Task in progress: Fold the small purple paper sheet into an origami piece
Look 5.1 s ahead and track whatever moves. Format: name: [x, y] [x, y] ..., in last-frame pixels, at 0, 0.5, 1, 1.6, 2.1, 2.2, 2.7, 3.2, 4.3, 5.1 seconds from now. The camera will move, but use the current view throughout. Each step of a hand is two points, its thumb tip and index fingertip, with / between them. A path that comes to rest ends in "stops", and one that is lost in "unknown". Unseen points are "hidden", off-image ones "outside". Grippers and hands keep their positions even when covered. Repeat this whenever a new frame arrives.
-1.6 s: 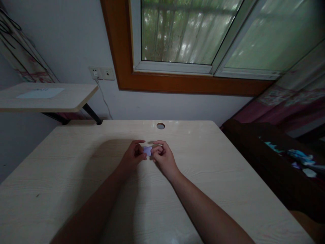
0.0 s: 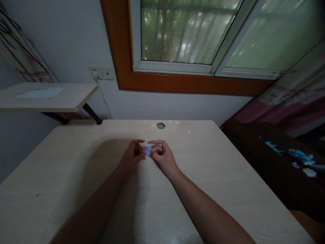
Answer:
left hand: [146, 154]/[144, 142] [146, 154]/[144, 143] [147, 155]/[145, 143] [143, 151]/[142, 141] [147, 152]/[148, 149] [146, 152]/[148, 148] [147, 154]/[146, 144] [146, 152]/[144, 143] [144, 150]/[148, 148] [149, 156]/[148, 153]

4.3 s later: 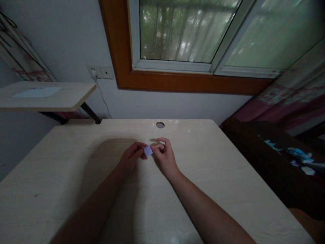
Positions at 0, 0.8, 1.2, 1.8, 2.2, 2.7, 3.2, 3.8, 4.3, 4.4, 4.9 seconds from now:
left hand: [143, 150]/[147, 147] [148, 156]/[147, 152] [149, 157]/[149, 157] [145, 150]/[144, 150] [143, 148]/[144, 150] [145, 150]/[146, 149] [146, 151]/[145, 151] [147, 153]/[145, 146] [146, 152]/[145, 150] stops
right hand: [153, 147]/[158, 141] [152, 148]/[157, 141] [152, 148]/[155, 145] [149, 151]/[148, 149] [149, 151]/[147, 151] [148, 151]/[147, 152] [149, 150]/[150, 148] [153, 148]/[150, 151] stops

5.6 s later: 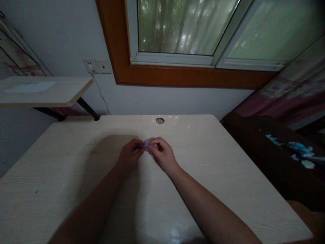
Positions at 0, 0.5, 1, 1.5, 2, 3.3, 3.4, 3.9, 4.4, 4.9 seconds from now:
left hand: [146, 148]/[144, 146] [145, 148]/[142, 145] [146, 147]/[143, 141] [147, 149]/[144, 145] [148, 149]/[146, 144] [148, 150]/[145, 145] [148, 150]/[146, 144] [147, 148]/[145, 141] [148, 149]/[148, 153] [148, 148]/[148, 152]
right hand: [149, 147]/[149, 146] [149, 147]/[149, 145] [150, 147]/[153, 137] stops

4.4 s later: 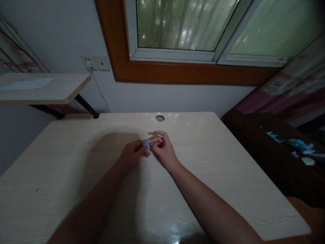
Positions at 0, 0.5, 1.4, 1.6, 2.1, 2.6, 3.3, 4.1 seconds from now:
left hand: [148, 147]/[148, 150] [148, 146]/[148, 149] [145, 144]/[143, 147] [144, 144]/[143, 147] [145, 146]/[144, 148] [144, 144]/[142, 147] [145, 145]/[144, 148] [145, 146]/[144, 150]

